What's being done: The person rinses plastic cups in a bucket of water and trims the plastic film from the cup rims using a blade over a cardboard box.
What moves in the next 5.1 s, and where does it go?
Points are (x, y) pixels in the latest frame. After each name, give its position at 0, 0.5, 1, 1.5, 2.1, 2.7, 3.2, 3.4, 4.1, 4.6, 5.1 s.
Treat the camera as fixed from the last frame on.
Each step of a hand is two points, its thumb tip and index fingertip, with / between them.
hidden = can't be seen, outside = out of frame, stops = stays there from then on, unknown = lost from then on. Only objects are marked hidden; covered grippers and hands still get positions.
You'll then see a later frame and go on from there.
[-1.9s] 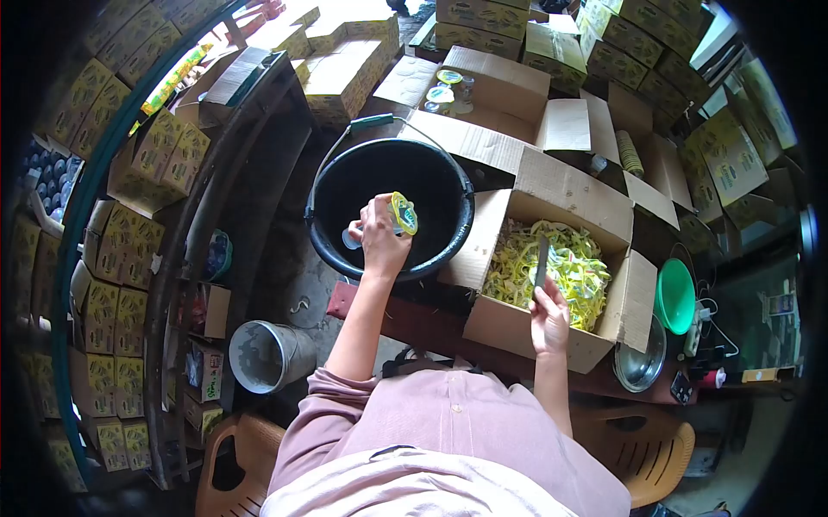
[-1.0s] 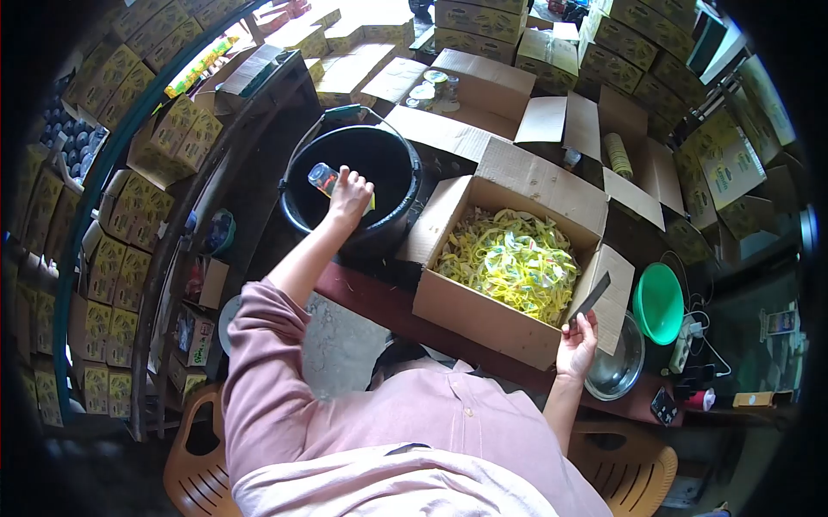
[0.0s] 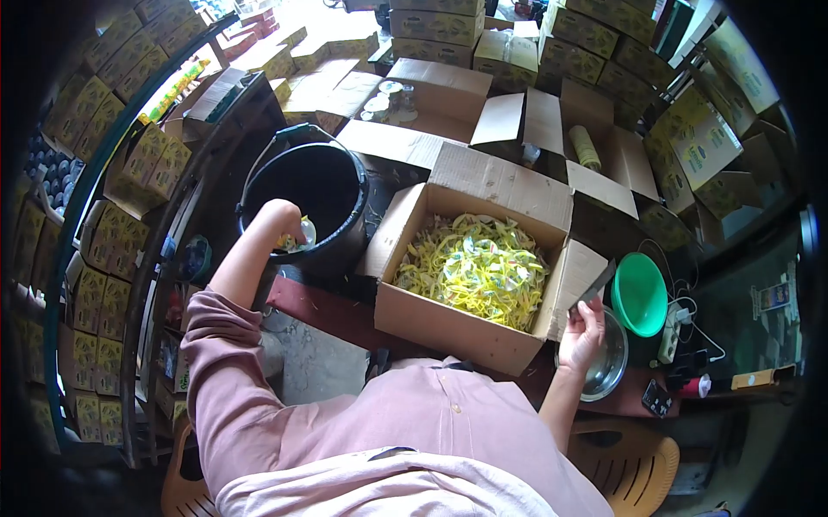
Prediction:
clear plastic cup with yellow rim: (295, 235) (295, 236) (298, 225) (300, 236) (312, 187) (493, 246) (498, 263) (495, 267) (491, 275) (493, 280) (507, 257)
flat metal blade: (595, 286) (597, 299) (592, 292) (593, 294) (584, 295) (552, 242) (528, 249) (526, 257) (513, 267) (517, 266) (533, 243)
left hand: (304, 249)/(283, 238) (302, 251)/(279, 236) (306, 237)/(286, 223) (309, 246)/(286, 238) (332, 177)/(314, 165) (499, 274)/(498, 226) (495, 297)/(500, 239) (500, 297)/(501, 238) (490, 310)/(503, 267) (490, 315)/(510, 281) (512, 293)/(504, 235)
right hand: (581, 305)/(592, 292) (592, 308)/(596, 307) (587, 305)/(590, 300) (588, 305)/(593, 301) (578, 304)/(584, 299) (571, 253)/(571, 245) (553, 264)/(551, 250) (550, 270)/(547, 258) (532, 274)/(532, 265) (529, 277)/(530, 266) (536, 264)/(536, 248)

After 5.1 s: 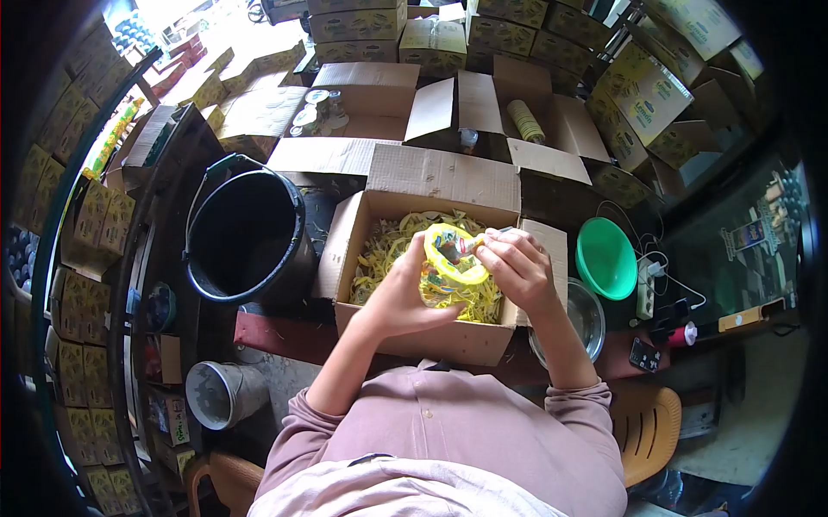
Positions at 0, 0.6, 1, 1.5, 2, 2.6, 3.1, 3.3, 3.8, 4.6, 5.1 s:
clear plastic cup with yellow rim: (452, 262) (447, 267) (446, 275) (433, 294) (446, 258) (446, 278) (437, 277) (445, 258) (447, 263) (438, 291) (433, 290)
flat metal blade: (477, 242) (473, 254) (479, 249) (477, 237) (484, 225) (476, 232) (475, 233) (487, 227) (486, 232) (457, 257) (453, 259)
left hand: (464, 299)/(444, 240) (455, 295)/(431, 233) (457, 307)/(460, 265) (433, 315)/(472, 291) (459, 287)/(452, 238) (455, 308)/(467, 269) (434, 311)/(456, 262) (439, 288)/(440, 230) (457, 290)/(436, 236) (437, 315)/(463, 303) (406, 296)/(461, 306)
right hand: (485, 263)/(481, 247) (490, 260)/(486, 252) (483, 259)/(480, 245) (472, 254)/(472, 236) (482, 241)/(473, 212) (471, 252)/(466, 228) (470, 251)/(466, 226) (482, 239)/(475, 212) (484, 244)/(473, 221) (466, 263)/(461, 243) (458, 268)/(455, 257)

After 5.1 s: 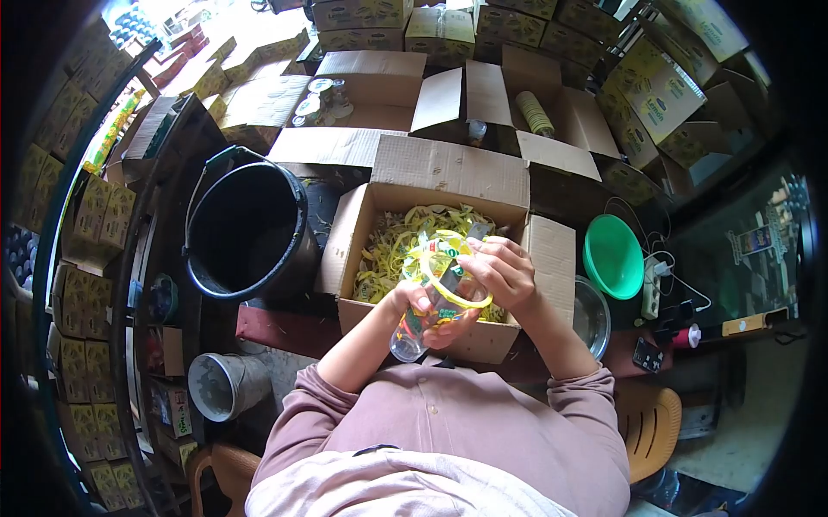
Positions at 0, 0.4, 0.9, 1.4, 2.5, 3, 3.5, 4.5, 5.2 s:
clear plastic cup with yellow rim: (441, 295) (435, 301) (418, 294) (432, 284) (439, 316) (444, 315) (450, 317) (435, 322) (437, 261)
flat metal blade: (462, 261) (472, 268) (489, 250) (507, 249) (465, 283) (466, 289) (463, 295) (485, 253) (499, 244)
left hand: (413, 301)/(469, 311) (398, 305)/(467, 311) (386, 334)/(446, 289) (425, 330)/(445, 239) (424, 361)/(455, 281) (430, 368)/(461, 304) (441, 362)/(468, 310) (411, 362)/(465, 299) (442, 297)/(431, 223)
right hand: (467, 271)/(464, 260) (480, 256)/(484, 255) (492, 262)/(481, 224) (516, 254)/(518, 249) (481, 283)/(480, 272) (482, 287)/(481, 279) (478, 293)/(479, 284) (492, 261)/(479, 237) (494, 257)/(499, 244)

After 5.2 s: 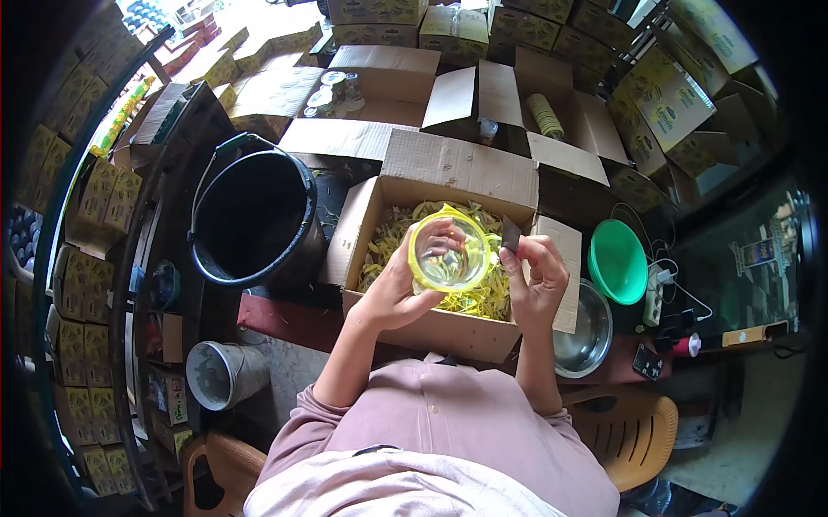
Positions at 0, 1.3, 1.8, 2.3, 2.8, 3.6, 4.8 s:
clear plastic cup with yellow rim: (448, 253) (443, 267) (455, 278) (446, 270) (446, 272) (454, 281) (450, 271)
flat metal blade: (510, 239) (495, 259) (508, 252) (500, 268) (499, 262) stops
left hand: (451, 289)/(443, 215) (464, 306)/(440, 232) (469, 319)/(457, 244) (469, 314)/(448, 234) (461, 309)/(447, 238) (464, 317)/(460, 249) (462, 306)/(454, 242)
right hand: (504, 252)/(510, 240) (486, 278)/(496, 265) (502, 269)/(511, 257) (493, 288)/(502, 276) (491, 285)/(500, 270) (498, 277)/(504, 267) (498, 277)/(506, 268)

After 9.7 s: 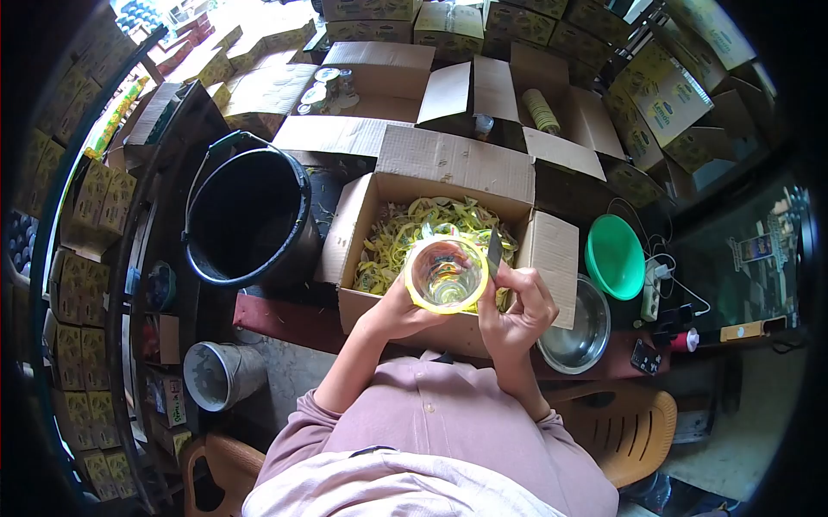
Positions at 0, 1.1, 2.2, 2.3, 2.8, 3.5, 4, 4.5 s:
left hand: (458, 309)/(450, 245) (461, 308)/(450, 244) (459, 322)/(459, 258) (460, 327)/(460, 257) (464, 298)/(453, 232) (472, 304)/(460, 245) (463, 305)/(456, 246) (467, 323)/(467, 255)

